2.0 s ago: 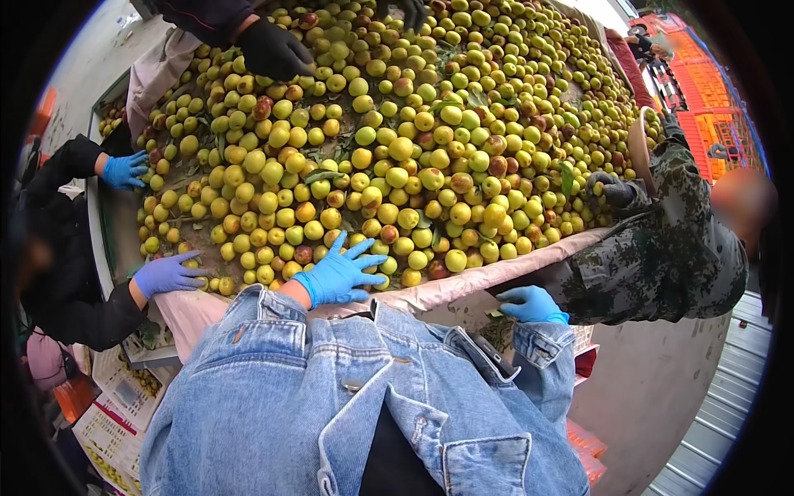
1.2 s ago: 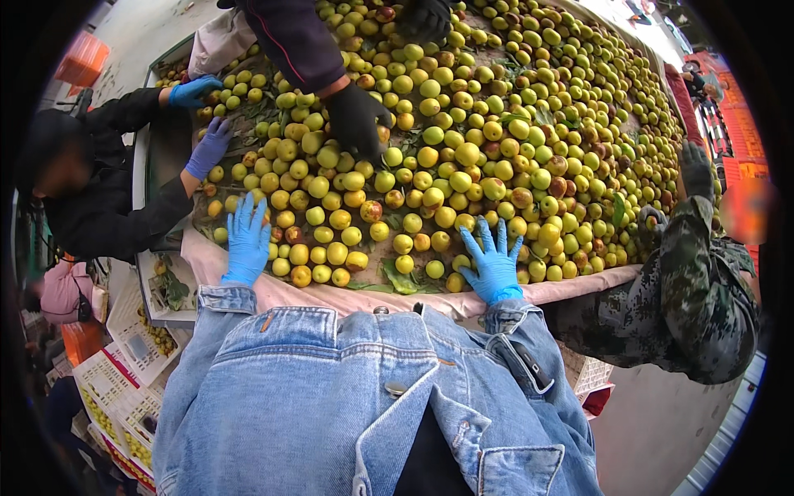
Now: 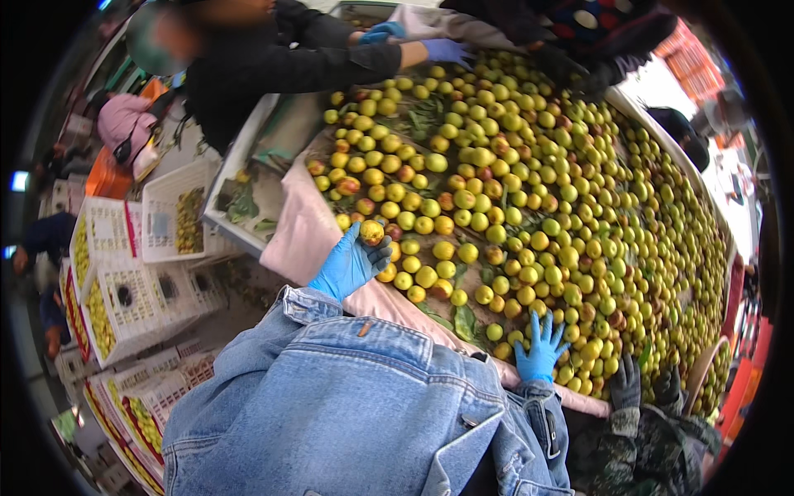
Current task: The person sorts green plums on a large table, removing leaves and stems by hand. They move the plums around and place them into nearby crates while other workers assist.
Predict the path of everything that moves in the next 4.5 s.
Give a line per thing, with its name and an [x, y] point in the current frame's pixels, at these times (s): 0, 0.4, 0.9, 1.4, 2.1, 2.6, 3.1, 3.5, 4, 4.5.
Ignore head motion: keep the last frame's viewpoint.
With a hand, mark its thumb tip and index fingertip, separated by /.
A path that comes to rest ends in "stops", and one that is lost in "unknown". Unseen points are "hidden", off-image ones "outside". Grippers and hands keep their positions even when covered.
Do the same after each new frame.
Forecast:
left hand: [355, 221]/[379, 224] [206, 203]/[227, 188] [489, 267]/[513, 248] [539, 289]/[565, 272] [523, 293]/[550, 272] [481, 248]/[501, 218] [465, 254]/[488, 235] [551, 282]/[559, 260] [542, 295]/[565, 277] [429, 221]/[431, 191]
right hand: [516, 345]/[535, 314] [520, 343]/[540, 311] [511, 336]/[545, 309] [510, 336]/[541, 310] [549, 344]/[566, 329] [557, 347]/[569, 333] stops

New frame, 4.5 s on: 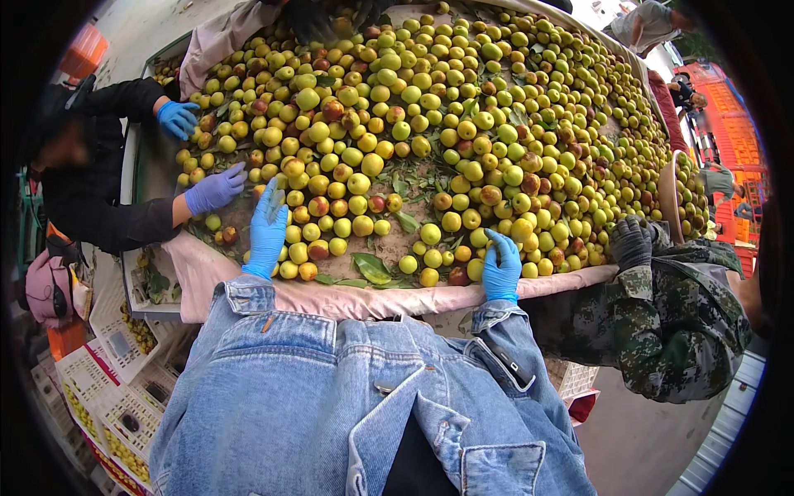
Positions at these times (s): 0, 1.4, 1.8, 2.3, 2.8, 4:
left hand: [285, 207]/[273, 180] [390, 244]/[396, 239] [403, 243]/[422, 231] [472, 262]/[489, 249] [404, 234]/[415, 230] [401, 263]/[420, 258]
right hand: [492, 245]/[488, 232] [517, 247]/[519, 231] [536, 252]/[539, 238] [531, 252]/[535, 238] [462, 255]/[466, 225] [497, 251]/[500, 232]

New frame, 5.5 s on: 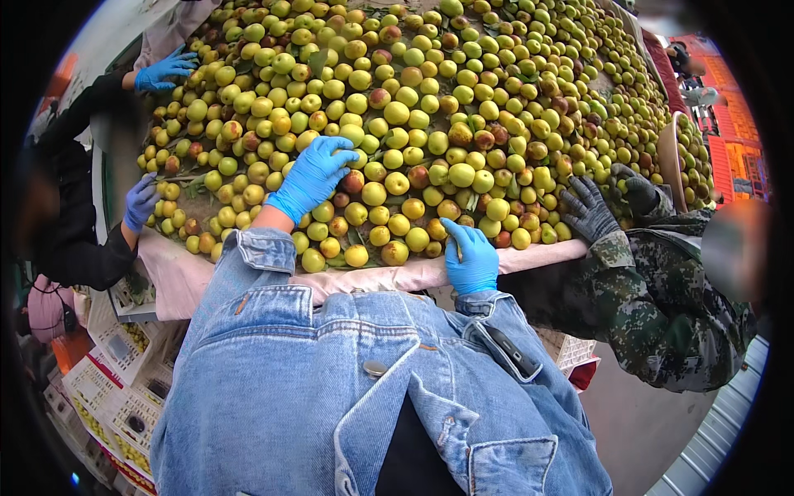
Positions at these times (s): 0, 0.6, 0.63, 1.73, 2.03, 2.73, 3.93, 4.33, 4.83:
left hand: [345, 172]/[355, 156] [340, 227]/[338, 196] [340, 224]/[338, 195] [283, 166]/[286, 138] [392, 231]/[405, 197] [399, 207]/[415, 171] [324, 222]/[345, 201] [236, 181]/[238, 152] [354, 237]/[372, 217]
right hand: [449, 239]/[446, 221] [449, 241]/[443, 226] [449, 241]/[442, 226] [452, 246]/[443, 227] [476, 227]/[498, 190] [439, 175]/[445, 142] [416, 242]/[408, 197] [473, 127]/[477, 99] [455, 125]/[446, 118]

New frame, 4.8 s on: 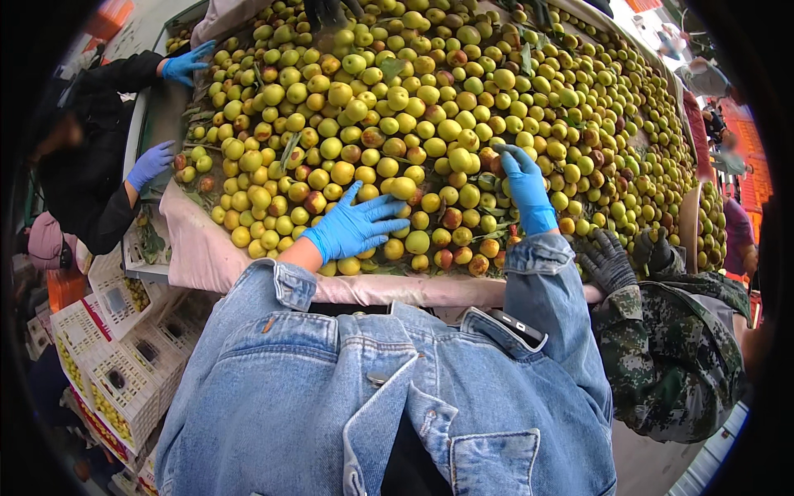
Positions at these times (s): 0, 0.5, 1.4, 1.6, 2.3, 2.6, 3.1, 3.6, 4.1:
green plum: [502, 162] [294, 252] hidden hidden hidden hidden hidden hidden hidden
yellow plum with red patches: hidden hidden hidden hidden hidden hidden [346, 240] [286, 212] [106, 293]
left hand: [382, 244]/[403, 228] [286, 217]/[322, 221] [387, 263]/[411, 243] [389, 254]/[404, 247] [293, 162]/[296, 140] [350, 253]/[360, 248] [343, 248]/[352, 236] [268, 202]/[296, 201] [106, 302]/[114, 284]
right hand: [498, 154]/[490, 146] [321, 281]/[293, 254] [528, 256]/[536, 239] [519, 270]/[527, 254] [451, 267]/[469, 250] [440, 246]/[445, 227] [471, 244]/[473, 232] [407, 255]/[406, 234] [423, 248]/[417, 233]

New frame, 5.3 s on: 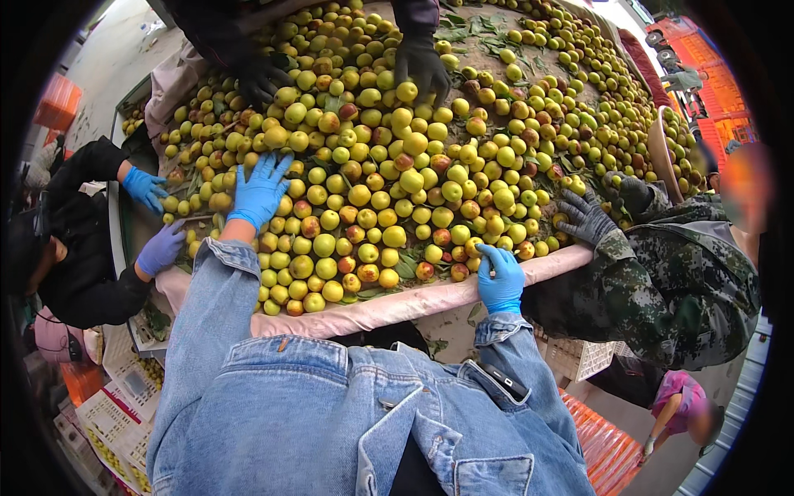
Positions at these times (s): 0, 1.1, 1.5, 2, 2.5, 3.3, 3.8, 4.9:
small green plum: hidden [322, 183] [181, 359] hidden hidden hidden hidden hidden
left hand: [286, 186]/[290, 159] [325, 191]/[323, 173] [167, 362]/[175, 348] [125, 345]/[123, 331] [366, 269]/[378, 241] [301, 227]/[313, 214] [320, 273]/[332, 246] [249, 227]/[255, 208]
right hand: [484, 257]/[481, 246] [487, 257]/[482, 247] [500, 250]/[494, 242] [500, 249]/[497, 236] [469, 237]/[502, 193] [389, 254]/[385, 209] [400, 257]/[419, 209] [442, 270]/[436, 260]

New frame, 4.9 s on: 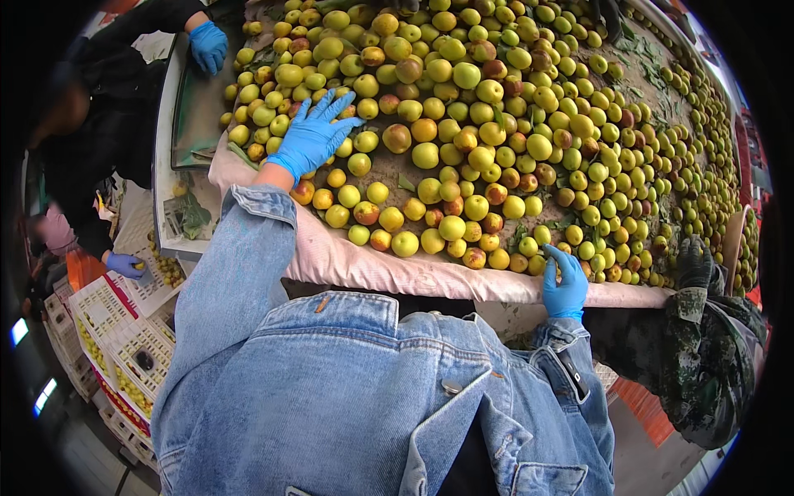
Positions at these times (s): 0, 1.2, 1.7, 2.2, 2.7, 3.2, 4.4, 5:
left hand: [347, 135]/[361, 115] [475, 163]/[500, 133] [403, 93]/[413, 67] [451, 163]/[478, 147] [501, 121]/[523, 90] [486, 124]/[514, 115] [478, 177]/[496, 141] [526, 257]/[555, 240]
right hand: [551, 260]/[549, 248] [547, 262]/[547, 251] [548, 263]/[546, 254] [541, 264]/[542, 250] [535, 264]/[538, 249] [538, 266]/[540, 252] [549, 265]/[562, 235] [586, 262]/[606, 242]

